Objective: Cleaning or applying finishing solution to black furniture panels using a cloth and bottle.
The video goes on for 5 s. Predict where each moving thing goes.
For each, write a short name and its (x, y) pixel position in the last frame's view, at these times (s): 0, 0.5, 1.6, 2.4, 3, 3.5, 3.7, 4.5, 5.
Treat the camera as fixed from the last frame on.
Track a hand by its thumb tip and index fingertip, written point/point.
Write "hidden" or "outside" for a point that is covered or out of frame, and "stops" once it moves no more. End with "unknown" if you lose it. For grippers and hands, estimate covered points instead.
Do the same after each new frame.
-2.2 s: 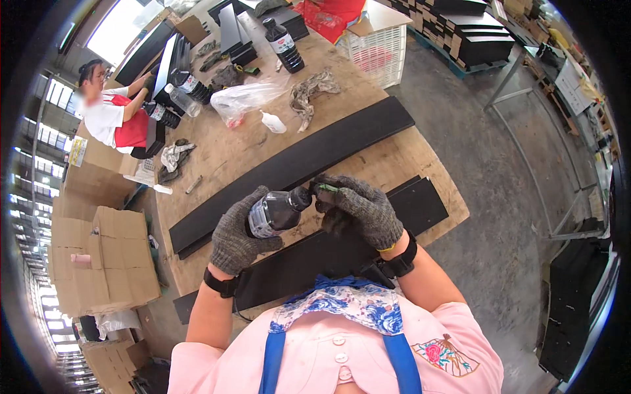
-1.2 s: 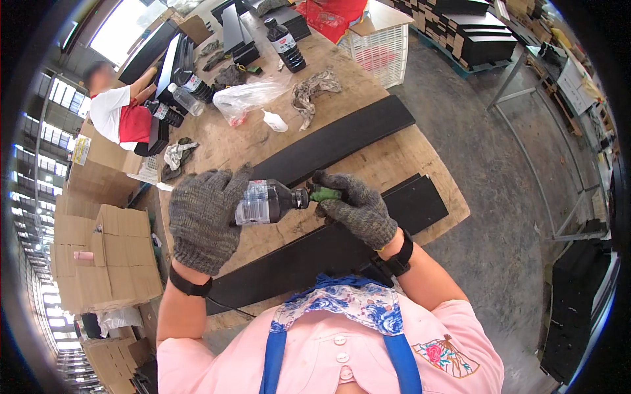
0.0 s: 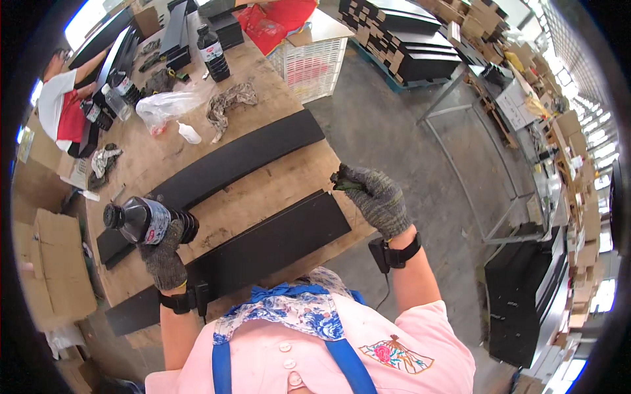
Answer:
plastic bottle of black liquid: (150, 222) (157, 247) (160, 250) (160, 250) (159, 250) (158, 248) (161, 247) (158, 251) (161, 238)
small stained green cloth: (341, 180) (334, 178) (330, 184) (331, 177) (336, 173) (341, 171) (347, 178) (333, 178) (345, 162)
left hand: (174, 224)/(150, 207) (178, 242)/(151, 230) (184, 246)/(155, 237) (185, 248)/(159, 238) (183, 247)/(157, 238) (184, 247)/(154, 233) (185, 246)/(154, 232) (184, 249)/(154, 237) (181, 238)/(156, 220)
right hand: (346, 189)/(345, 172) (346, 187)/(335, 172) (339, 187)/(329, 174) (339, 185)/(333, 173) (340, 184)/(336, 170) (341, 179)/(341, 164) (349, 180)/(349, 169) (337, 177)/(336, 171) (356, 163)/(345, 152)

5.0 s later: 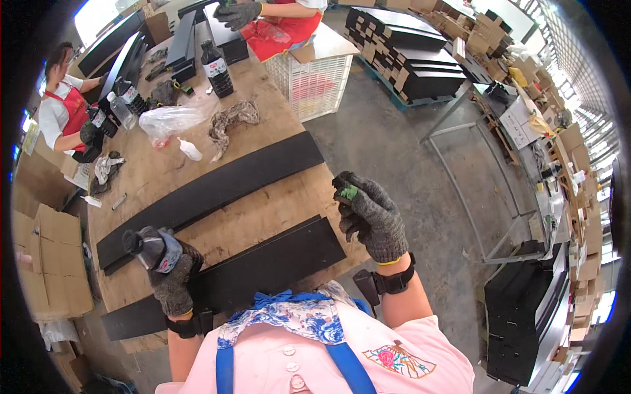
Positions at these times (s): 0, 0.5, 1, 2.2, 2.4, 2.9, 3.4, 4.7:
plastic bottle of black liquid: (163, 251) (168, 240) (126, 247) (128, 237) (130, 240) (127, 239) (122, 224) (130, 228)
small stained green cloth: (345, 190) (220, 213) (183, 230) (188, 226) (188, 225) (187, 226) (190, 230) (195, 224)
left hand: (183, 253)/(159, 233) (182, 261)/(146, 220) (125, 252)/(111, 218) (129, 243)/(122, 212) (134, 252)/(122, 215) (128, 246)/(121, 214) (129, 217)/(139, 211) (134, 225)/(134, 203)
right hand: (356, 192)/(346, 179) (224, 225)/(224, 198) (185, 238)/(184, 221) (188, 232)/(186, 221) (189, 231)/(187, 220) (188, 232)/(187, 222) (190, 235)/(188, 223) (197, 228)/(197, 219)

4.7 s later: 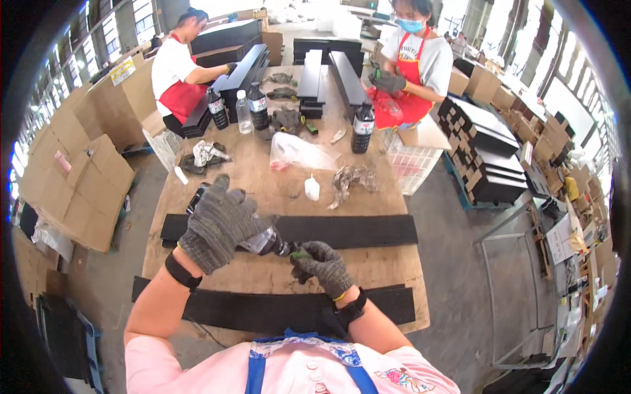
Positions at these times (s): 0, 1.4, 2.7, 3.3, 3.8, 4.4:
plastic bottle of black liquid: (242, 229) (244, 170) stops
small stained green cloth: (298, 253) (307, 238) (422, 339) (415, 318) (345, 331) (302, 334)
long black furniture panel: (276, 313) (276, 313) (276, 313) (276, 313) (242, 325) (240, 311)
left hand: (249, 229)/(262, 211) (225, 208)/(217, 186) (252, 332)/(273, 296) (261, 331)/(274, 297) (212, 311)/(216, 290) (147, 282)/(152, 273)
right hand: (300, 257)/(299, 249) (320, 245)/(311, 230) (436, 341)/(432, 335) (409, 322)/(416, 319) (343, 335)/(348, 333) (301, 336)/(307, 337)

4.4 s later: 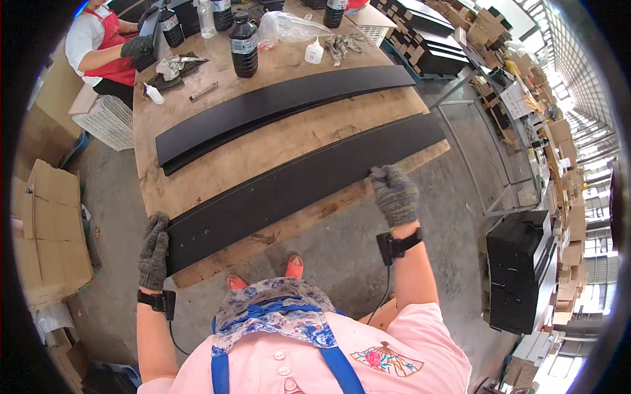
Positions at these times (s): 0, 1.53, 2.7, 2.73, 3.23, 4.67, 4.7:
small stained green cloth: (375, 173) (169, 271) (404, 154) (402, 155) (413, 150) (430, 156) (430, 157)
long black furniture panel: (301, 184) (258, 205) (306, 174) (305, 174) (318, 175) (341, 166) (340, 165)
left hand: (164, 235)/(164, 221) (177, 226)/(182, 211) (154, 225)/(157, 212) (153, 225)/(156, 212) (155, 225)/(156, 219) (361, 191)/(359, 142) (361, 190)/(359, 142)
right hand: (376, 174)/(380, 174) (172, 278)/(175, 273) (402, 153)/(404, 159) (405, 151)/(406, 156) (414, 147)/(417, 152) (440, 153)/(429, 154) (440, 154)/(429, 155)

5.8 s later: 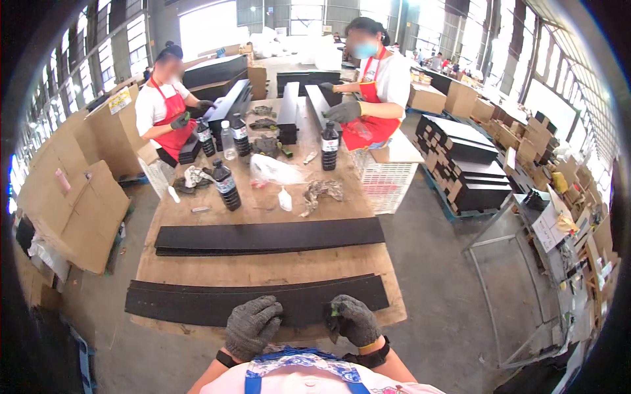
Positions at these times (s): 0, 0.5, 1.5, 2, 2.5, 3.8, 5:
small stained green cloth: (333, 312) (330, 309) (383, 314) (341, 318) (304, 326) (293, 327) (220, 326)
left hand: (276, 320)/(277, 308) (242, 306)/(242, 295) (174, 310)/(181, 288) (174, 311)/(182, 288) (174, 311)/(181, 288) (146, 300)/(152, 288) (147, 296)/(152, 287)
right hand: (343, 305)/(333, 302) (342, 304)/(336, 301) (379, 313)/(387, 317) (342, 319)/(347, 318) (311, 329)/(315, 325) (290, 326)/(297, 331) (216, 331)/(219, 330)

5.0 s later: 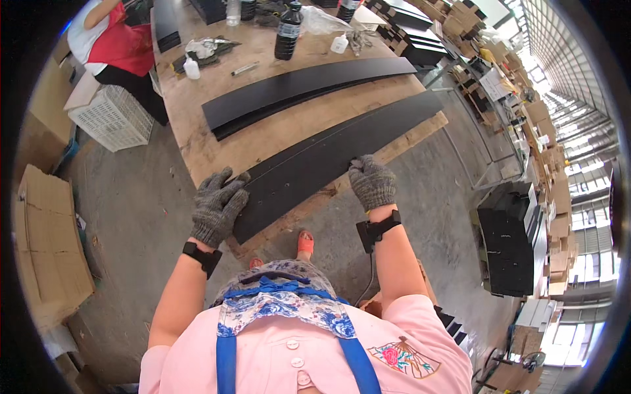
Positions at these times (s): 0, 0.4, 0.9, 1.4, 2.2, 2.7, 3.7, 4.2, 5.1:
small stained green cloth: (355, 164) (291, 207) (307, 196) (321, 186) (417, 125) (459, 85) (205, 165) hidden hidden
left hand: (243, 197)/(242, 179) (242, 193)/(242, 178) (242, 193)/(241, 179) (240, 193)/(240, 180) (213, 205)/(213, 195) (228, 233)/(209, 226) (251, 205)/(197, 236) (250, 206)/(197, 234) (248, 209)/(200, 230)
right hand: (354, 171)/(354, 169) (294, 212)/(295, 208) (258, 244)/(258, 239) (312, 191)/(318, 192) (417, 122)/(419, 125) (460, 89)/(457, 85) (208, 172)/(208, 165) (220, 200)/(221, 195) (279, 151)/(281, 145)

